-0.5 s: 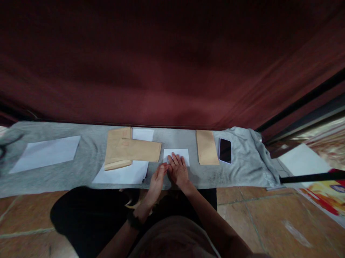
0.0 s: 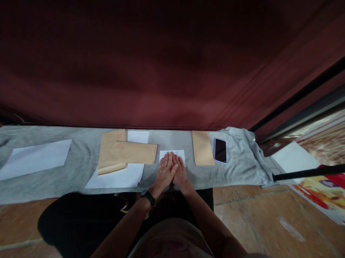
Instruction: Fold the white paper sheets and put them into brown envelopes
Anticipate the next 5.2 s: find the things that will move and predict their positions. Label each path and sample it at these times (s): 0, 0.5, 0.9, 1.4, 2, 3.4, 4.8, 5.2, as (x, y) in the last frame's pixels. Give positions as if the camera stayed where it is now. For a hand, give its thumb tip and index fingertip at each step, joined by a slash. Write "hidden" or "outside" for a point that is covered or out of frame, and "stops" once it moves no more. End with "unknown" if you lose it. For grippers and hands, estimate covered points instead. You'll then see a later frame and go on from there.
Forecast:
brown envelope: (133, 153) (133, 153) (133, 153) (133, 153) (133, 153) hidden (154, 179) (139, 168)
left hand: (175, 166)/(171, 155) (171, 163)/(167, 153) (169, 167)/(166, 156) (169, 168)/(170, 157) (168, 174)/(162, 162) (159, 175)/(153, 162) (153, 186)/(166, 171) (141, 174)/(146, 154)
right hand: (170, 168)/(168, 156) (178, 164)/(181, 154) (181, 165)/(185, 155) (171, 161)/(171, 153) (178, 162)/(183, 153) unknown

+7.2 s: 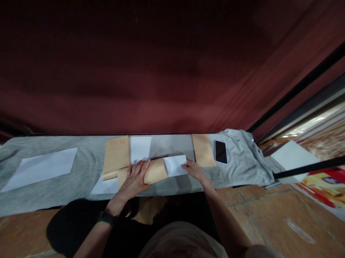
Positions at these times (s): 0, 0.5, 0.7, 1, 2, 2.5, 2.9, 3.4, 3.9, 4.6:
brown envelope: (143, 173) (154, 171) (153, 170) (156, 170) (165, 161) (172, 152) (170, 154) stops
left hand: (147, 182)/(149, 161) (156, 180)/(161, 159) (156, 180)/(160, 158) (158, 179)/(162, 158) (162, 169)/(157, 153) (175, 171)/(173, 168) (162, 170)/(161, 161) (159, 173)/(164, 166) (167, 160)/(169, 152) (175, 160)/(176, 151)
right hand: (182, 166)/(180, 165) (172, 168)/(169, 169) (174, 166)/(172, 170) (175, 167)/(174, 170) (182, 164)/(181, 164) (180, 169)/(180, 167) (184, 170)/(181, 166) (181, 171)/(177, 168) stops

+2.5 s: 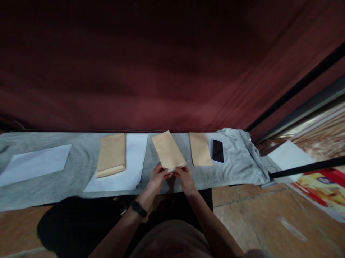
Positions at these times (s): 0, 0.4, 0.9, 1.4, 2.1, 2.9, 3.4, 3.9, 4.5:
left hand: (171, 170)/(169, 166) (158, 168)/(157, 159) (155, 171)/(160, 164) (163, 158)/(165, 151) (171, 158)/(173, 150) (168, 172)/(172, 165) (166, 171)/(170, 164) (167, 163)/(171, 156) (172, 154)/(175, 149)
right hand: (175, 168)/(176, 165) (180, 169)/(177, 165) (177, 170)/(173, 166) (177, 170)/(173, 166) (178, 169)/(173, 165) (169, 148)/(169, 141) (170, 163)/(167, 155) (170, 175)/(167, 165) (173, 170)/(168, 168)

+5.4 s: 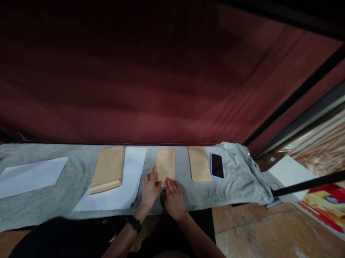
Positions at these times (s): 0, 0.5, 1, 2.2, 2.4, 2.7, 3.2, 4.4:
brown envelope: (165, 167) (173, 159) (168, 170) stops
left hand: (157, 182)/(154, 169) (165, 174)/(163, 170) (161, 186)/(161, 175) (176, 175)/(179, 165) (176, 179)/(179, 170) (176, 188)/(180, 178) (175, 205)/(180, 192) (172, 218)/(177, 199)
right hand: (164, 193)/(163, 182) (175, 177)/(171, 177) (178, 187)/(179, 180) (174, 194)/(168, 194) (176, 193)/(171, 196) (183, 189)/(176, 194) (172, 176)/(169, 169) (176, 197)/(174, 184)

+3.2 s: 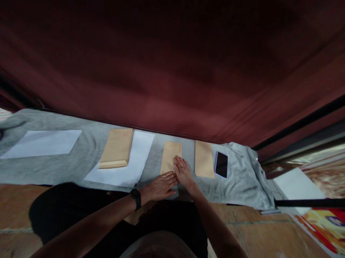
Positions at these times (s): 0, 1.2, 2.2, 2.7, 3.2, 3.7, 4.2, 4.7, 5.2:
brown envelope: (171, 160) (171, 160) (171, 160) (171, 160) (171, 160) (173, 157) (196, 152) (204, 159) (204, 160)
left hand: (175, 193)/(182, 183) (171, 204)/(177, 188) (181, 162)/(181, 153) (178, 170)/(181, 161) (171, 186)/(177, 175) (168, 181)/(172, 173) (167, 177)/(168, 168) (190, 177)/(191, 170) (194, 181)/(200, 170)
right hand: (176, 166)/(174, 159) (177, 186)/(177, 174) (176, 191)/(177, 178) (178, 187)/(177, 177) (182, 180)/(181, 171) (181, 175)/(180, 171) (202, 166)/(201, 168) (212, 173)/(212, 171) (208, 151)/(207, 147)

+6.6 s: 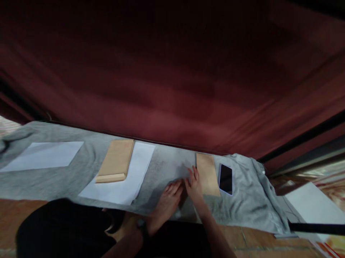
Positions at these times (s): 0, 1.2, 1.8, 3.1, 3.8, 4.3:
white paper sheet: (130, 173) (130, 173) (130, 173) (130, 173) (130, 171) (148, 184)
left hand: (176, 196)/(184, 187) (135, 198)/(137, 190) (198, 194)/(200, 196) (195, 191)/(196, 187) (122, 199)/(128, 193) (166, 210)/(171, 203)
right hand: (187, 178)/(187, 169) (209, 196)/(203, 189) (208, 192)/(205, 192) (203, 194)/(204, 183) (169, 193)/(166, 184) (168, 182)/(164, 184)

